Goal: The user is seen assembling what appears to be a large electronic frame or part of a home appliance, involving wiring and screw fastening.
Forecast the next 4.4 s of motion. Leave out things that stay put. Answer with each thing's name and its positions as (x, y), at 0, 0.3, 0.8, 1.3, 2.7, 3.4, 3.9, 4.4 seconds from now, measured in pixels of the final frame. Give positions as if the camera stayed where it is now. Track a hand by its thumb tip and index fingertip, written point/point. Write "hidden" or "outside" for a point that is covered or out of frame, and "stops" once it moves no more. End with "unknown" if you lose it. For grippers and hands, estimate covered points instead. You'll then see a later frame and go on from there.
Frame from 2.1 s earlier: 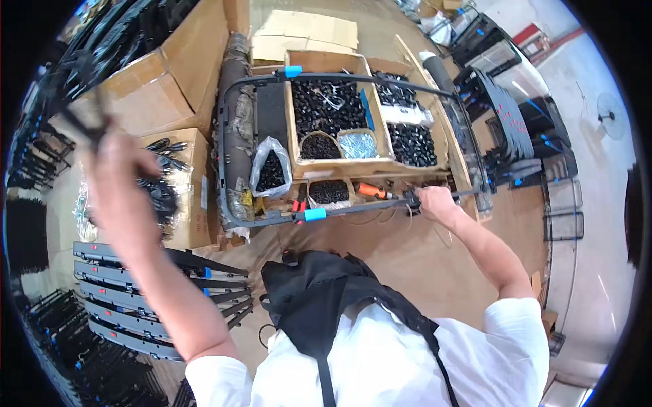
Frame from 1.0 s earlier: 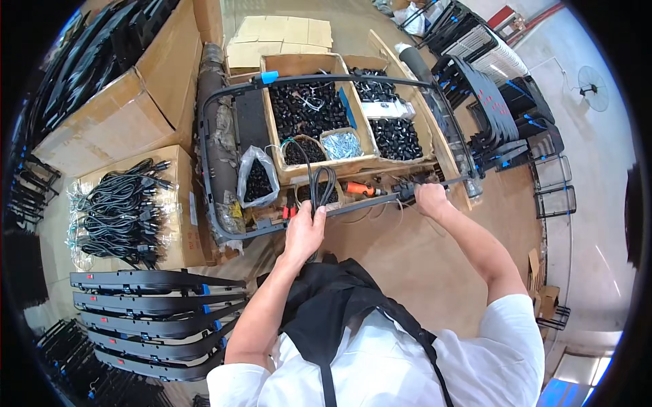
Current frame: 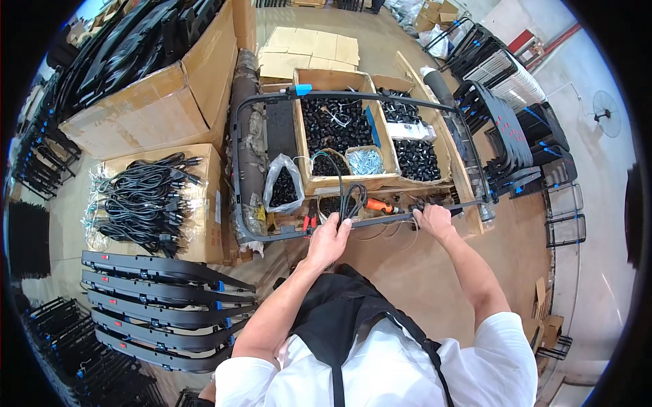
black power cord with exposed wire ends: (348, 206) (367, 215) (368, 235) (383, 267) (318, 274) (303, 263) (297, 265) (298, 270)
left hand: (348, 222)/(340, 227) (363, 228)/(364, 239) (359, 252)/(365, 272) (362, 292)/(353, 287) (287, 262)/(294, 262) (278, 244)/(281, 246) (278, 248)/(281, 250) (273, 253)/(277, 255)
right hand: (415, 213)/(429, 216) (362, 173)/(353, 187) (392, 132)/(386, 138) (398, 163)/(384, 172) (330, 282)/(325, 280) (310, 268)/(309, 271) (307, 269)/(304, 275) (305, 274)/(303, 281)

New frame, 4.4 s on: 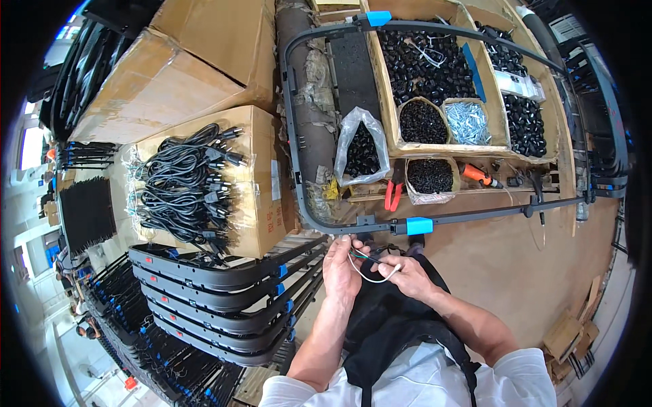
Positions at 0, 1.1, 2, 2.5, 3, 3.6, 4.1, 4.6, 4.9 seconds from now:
black power cord with exposed wire ends: (373, 260) (367, 237) (350, 228) (343, 201) (341, 191) (348, 193) (352, 196) stops
small black plastic cord clip: hidden hidden hidden hidden hidden hidden hidden (367, 184) (353, 228)
left hand: (345, 238)/(350, 240) (357, 272)/(365, 277) (351, 259)/(356, 252) (347, 235)/(356, 232) (355, 231)/(361, 230) (357, 229)/(363, 228) (359, 227)/(365, 226) stops
right hand: (380, 267)/(376, 271) (382, 230)/(394, 231) (360, 146)/(355, 162) (331, 155)/(346, 164) (322, 163)/(332, 170) (374, 153)/(378, 153) (375, 151)/(378, 146) (378, 187)/(371, 181) (371, 231)/(363, 224)

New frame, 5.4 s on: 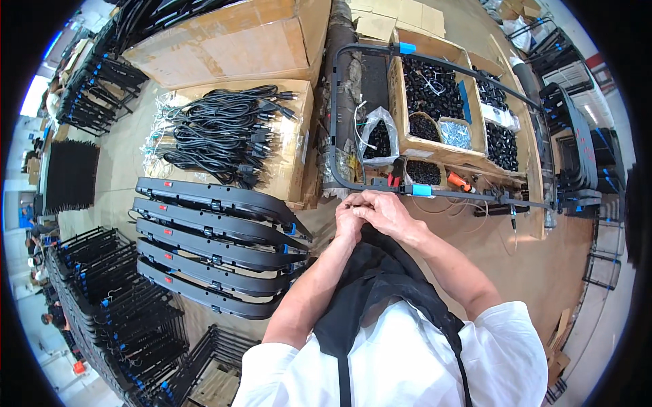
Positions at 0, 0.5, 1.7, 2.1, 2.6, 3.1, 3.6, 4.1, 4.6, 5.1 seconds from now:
black power cord with exposed wire ends: (363, 171) (368, 174) (346, 214) (339, 219) (350, 181) (347, 184) (373, 182) (380, 182) (384, 178) (387, 164)
red-handled pliers: (394, 178) (394, 178) hidden hidden hidden (380, 179) (392, 223) (373, 222) (375, 227) (368, 224)
small black plastic cord clip: hidden hidden (361, 202) (357, 204) (353, 211) (349, 217) (365, 204) (358, 202) hidden hidden
left hand: (362, 201)/(364, 196) (362, 195)/(363, 198) (358, 209)/(361, 207) (357, 208)/(360, 209) (356, 208)/(359, 211) (355, 213)/(360, 216) (361, 205)/(368, 209) (358, 204)/(362, 208) (352, 204)/(356, 203) (357, 166)/(346, 163)
right hand: (357, 211)/(358, 204) (371, 198)/(367, 200) (367, 199)/(366, 193) (364, 206)/(360, 199) (362, 207)/(359, 202) (381, 183)/(387, 176) (386, 233)/(388, 230) (378, 239)/(383, 217) (379, 251)/(384, 209) (371, 245)/(371, 211)

